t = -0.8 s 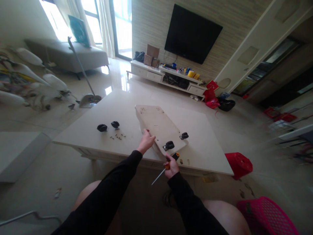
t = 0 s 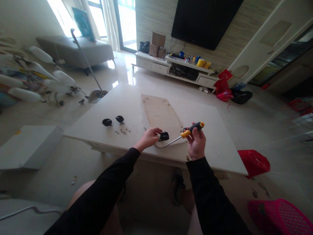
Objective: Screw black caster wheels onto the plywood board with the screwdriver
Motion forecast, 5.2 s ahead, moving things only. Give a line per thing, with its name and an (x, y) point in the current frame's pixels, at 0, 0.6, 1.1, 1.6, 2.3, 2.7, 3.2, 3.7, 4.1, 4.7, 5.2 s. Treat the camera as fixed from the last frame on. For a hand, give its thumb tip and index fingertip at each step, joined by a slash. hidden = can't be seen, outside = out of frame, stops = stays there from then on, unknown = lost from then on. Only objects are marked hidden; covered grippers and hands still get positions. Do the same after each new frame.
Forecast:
yellow and black screwdriver: (186, 133) (176, 131) (177, 131) (175, 130) (175, 130) (175, 131) (174, 128) stops
left hand: (157, 139)/(163, 133) (154, 137)/(159, 133) (153, 136)/(158, 133) (154, 136)/(158, 133) (154, 136)/(158, 135) (154, 136)/(158, 135) (155, 137)/(159, 136) (169, 134)/(168, 135) (168, 135)/(166, 134) (168, 137)/(167, 137) (168, 137)/(167, 138)
right hand: (194, 127)/(193, 124) (178, 129)/(183, 122) (177, 128)/(183, 121) (176, 127)/(182, 119) (176, 128)/(182, 120) (176, 129)/(182, 121) (175, 128)/(180, 118) (176, 127)/(175, 119) (173, 126)/(179, 120) (171, 127)/(176, 122) (169, 127)/(175, 121)

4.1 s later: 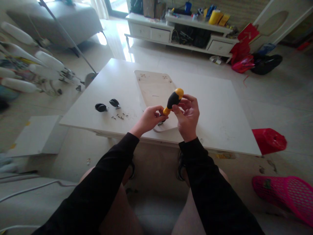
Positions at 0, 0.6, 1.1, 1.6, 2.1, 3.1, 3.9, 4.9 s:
right hand: (171, 106)/(181, 96) (169, 107)/(176, 100) (166, 108)/(176, 99) (164, 108)/(174, 99) (163, 108)/(175, 100) (164, 108)/(177, 101) (167, 108)/(179, 99) (165, 108)/(180, 99)

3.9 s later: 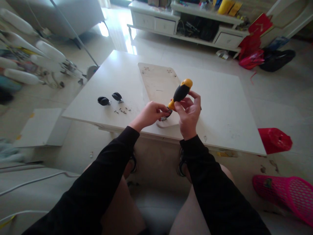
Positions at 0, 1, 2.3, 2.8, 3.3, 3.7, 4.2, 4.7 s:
yellow and black screwdriver: (176, 99) (176, 102) (191, 96) (191, 96) (190, 100) (189, 99) (188, 99) (187, 102)
small metal screw: hidden hidden (163, 118) (163, 118) (134, 107) (121, 113) hidden hidden
left hand: (170, 115)/(169, 115) (171, 117)/(167, 115) (162, 119)/(162, 120) (161, 120)/(162, 120) (136, 107)/(134, 108) (122, 113)/(120, 115) (144, 106)/(144, 104) (162, 119)/(165, 107)
right hand: (173, 102)/(185, 93) (171, 102)/(187, 93) (191, 98)/(206, 91) (191, 98)/(205, 91) (189, 99)/(202, 90) (186, 100)/(198, 91) (185, 99)/(198, 92) (184, 102)/(196, 95)

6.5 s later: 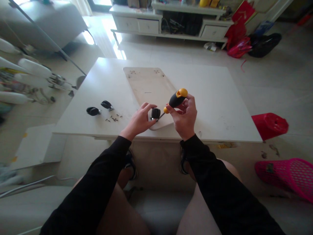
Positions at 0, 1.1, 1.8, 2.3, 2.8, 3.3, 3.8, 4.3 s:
yellow and black screwdriver: (170, 105) (168, 103) (168, 101) (168, 102) (167, 102) (169, 103) (165, 102) (165, 99)
left hand: (154, 120)/(157, 109) (164, 115)/(165, 116) (166, 114)/(164, 116) stops
right hand: (164, 107)/(178, 95) (164, 108)/(175, 93) (163, 103)/(174, 93) (163, 103)/(174, 94) (162, 103)/(172, 94) (161, 104)/(171, 97) (160, 104)/(172, 93) (163, 103)/(174, 92)

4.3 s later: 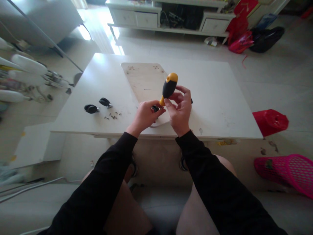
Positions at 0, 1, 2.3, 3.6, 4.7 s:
yellow and black screwdriver: (165, 95) (167, 97) (184, 92) (183, 91) (160, 102)
left hand: (165, 110)/(162, 111) (164, 110)/(161, 112) (152, 112)/(150, 113) (149, 117)/(149, 110) (150, 120)/(154, 109)
right hand: (163, 99)/(174, 88) (162, 100)/(175, 85) (189, 91)/(199, 83) (186, 89)/(204, 83) (157, 107)/(174, 92)

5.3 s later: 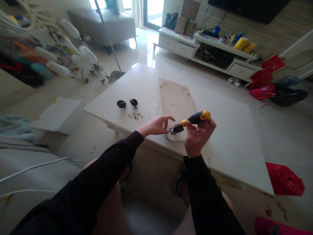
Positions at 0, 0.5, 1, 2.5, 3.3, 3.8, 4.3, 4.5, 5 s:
yellow and black screwdriver: (188, 121) (187, 120) (188, 118) (186, 116) (187, 118) (187, 117) (187, 116) (187, 117) (185, 115)
left hand: (168, 131)/(175, 123) (177, 127)/(182, 125) (181, 125)/(183, 126) (180, 126)/(179, 126) stops
right hand: (185, 122)/(203, 117) (183, 120)/(202, 115) (187, 120)/(199, 112) (182, 120)/(198, 114) (182, 119)/(196, 114) stops

